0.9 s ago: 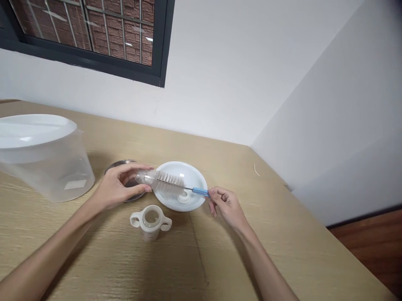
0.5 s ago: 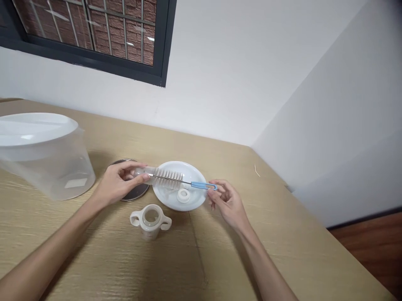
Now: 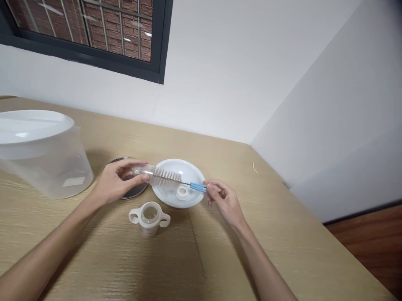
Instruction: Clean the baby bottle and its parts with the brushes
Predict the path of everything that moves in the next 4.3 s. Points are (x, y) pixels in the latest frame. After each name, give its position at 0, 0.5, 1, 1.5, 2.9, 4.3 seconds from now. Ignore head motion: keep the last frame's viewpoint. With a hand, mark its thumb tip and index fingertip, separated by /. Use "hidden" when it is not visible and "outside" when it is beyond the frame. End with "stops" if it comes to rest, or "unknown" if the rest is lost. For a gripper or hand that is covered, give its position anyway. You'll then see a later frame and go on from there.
left hand: (148, 177)/(148, 165) (149, 178)/(149, 167) (147, 178)/(146, 160) (146, 170)/(142, 158) (149, 186)/(147, 164) (148, 178)/(143, 162)

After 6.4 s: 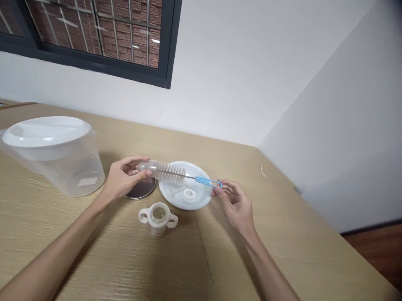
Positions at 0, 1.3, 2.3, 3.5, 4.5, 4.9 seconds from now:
bottle brush with blue handle: (187, 176) (190, 180) (206, 173) (218, 167) (244, 162) (238, 167)
clear plastic bottle cap: (148, 169) (150, 170) (143, 165) (131, 172) hidden hidden
left hand: (154, 172)/(149, 160) (155, 170)/(151, 161) (151, 171)/(146, 155) (138, 169)/(133, 161) (189, 177)/(185, 171) (193, 187)/(190, 181)
right hand: (217, 189)/(219, 181) (216, 190)/(219, 183) (227, 182)/(220, 192) (235, 179)/(227, 187) (251, 177)/(246, 179) (246, 179)/(247, 182)

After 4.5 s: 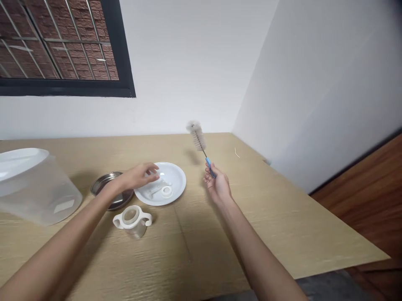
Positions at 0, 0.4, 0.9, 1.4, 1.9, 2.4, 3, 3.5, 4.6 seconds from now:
bottle brush with blue handle: (203, 150) (201, 156) (206, 154) (203, 151) (195, 154) (172, 169) (171, 172) stops
clear silicone nipple: (162, 181) (163, 180) (154, 177) (140, 184) (132, 183) (126, 180) stops
left hand: (158, 176)/(158, 172) (167, 184)/(166, 180) (157, 183)/(161, 174) (143, 189)/(145, 177) (135, 187)/(133, 174) (129, 186)/(122, 171) (127, 184)/(118, 172) (127, 186)/(116, 174) (121, 180)/(124, 175)
right hand: (209, 162)/(208, 165) (209, 165)/(211, 167) (203, 166)/(206, 163) (208, 161)/(201, 161) (200, 163)/(194, 165) (183, 178)/(182, 173) (183, 180)/(180, 175) (180, 182)/(178, 177) (179, 183)/(178, 178)

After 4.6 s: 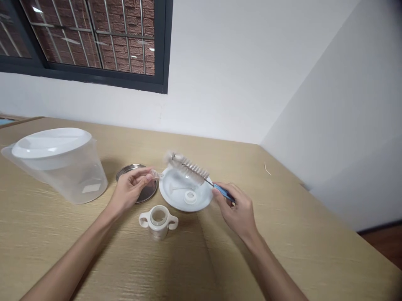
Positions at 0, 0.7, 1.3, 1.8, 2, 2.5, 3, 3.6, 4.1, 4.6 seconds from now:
bottle brush with blue handle: (203, 177) (197, 181) (241, 157) (260, 156) (235, 158) (207, 175) (199, 180) (199, 180) (198, 180) (195, 183)
right hand: (214, 192)/(211, 186) (213, 194)/(210, 187) (252, 178)/(247, 176) (265, 175)/(256, 174) (248, 177)/(243, 175) (220, 189)/(217, 184) (213, 193)/(210, 186) (213, 195)/(210, 187) stops

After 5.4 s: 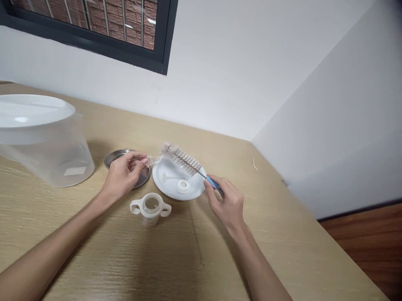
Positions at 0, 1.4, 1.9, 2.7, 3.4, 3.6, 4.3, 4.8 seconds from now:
bottle brush with blue handle: (195, 170) (187, 174) (194, 171) (199, 168) (195, 169) (189, 170) (200, 169) (195, 171)
left hand: (148, 160)/(147, 158) (148, 161)/(147, 158) (148, 161)/(147, 158) (150, 159)/(147, 149) (145, 157)/(151, 156) (149, 158)/(151, 155) (149, 168)/(149, 155) (146, 166)/(148, 156)

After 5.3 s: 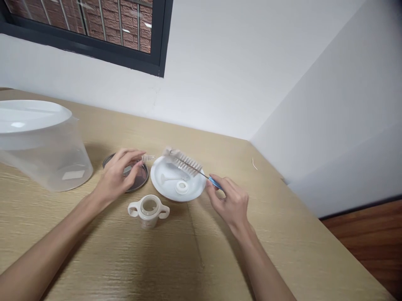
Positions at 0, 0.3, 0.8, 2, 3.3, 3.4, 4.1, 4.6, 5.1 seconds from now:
bottle brush with blue handle: (198, 171) (188, 171) (205, 165) (206, 168) (207, 164) (215, 160) (228, 157) (210, 162) (199, 167)
clear silicone nipple: (148, 158) (149, 159) (124, 158) (123, 162) (123, 162) (123, 162) (123, 162) hidden hidden
white bottle collar ring: (182, 186) (182, 186) (182, 186) (182, 186) (182, 186) (182, 186) (183, 186) (157, 165) (152, 163)
left hand: (143, 166)/(147, 154) (149, 162)/(146, 155) (128, 160)/(125, 154) (118, 150)/(117, 157) (131, 156)/(127, 168) (134, 158)/(129, 171) (178, 189)/(188, 184) (162, 172)/(161, 161) (153, 169)/(152, 153)
right hand: (210, 184)/(209, 178) (207, 186)/(207, 177) (215, 180)/(216, 174) (215, 178)/(217, 174) (219, 175)/(217, 179) (224, 172)/(221, 175) (235, 170)/(229, 173) (224, 176)/(220, 175) (213, 181)/(213, 177)

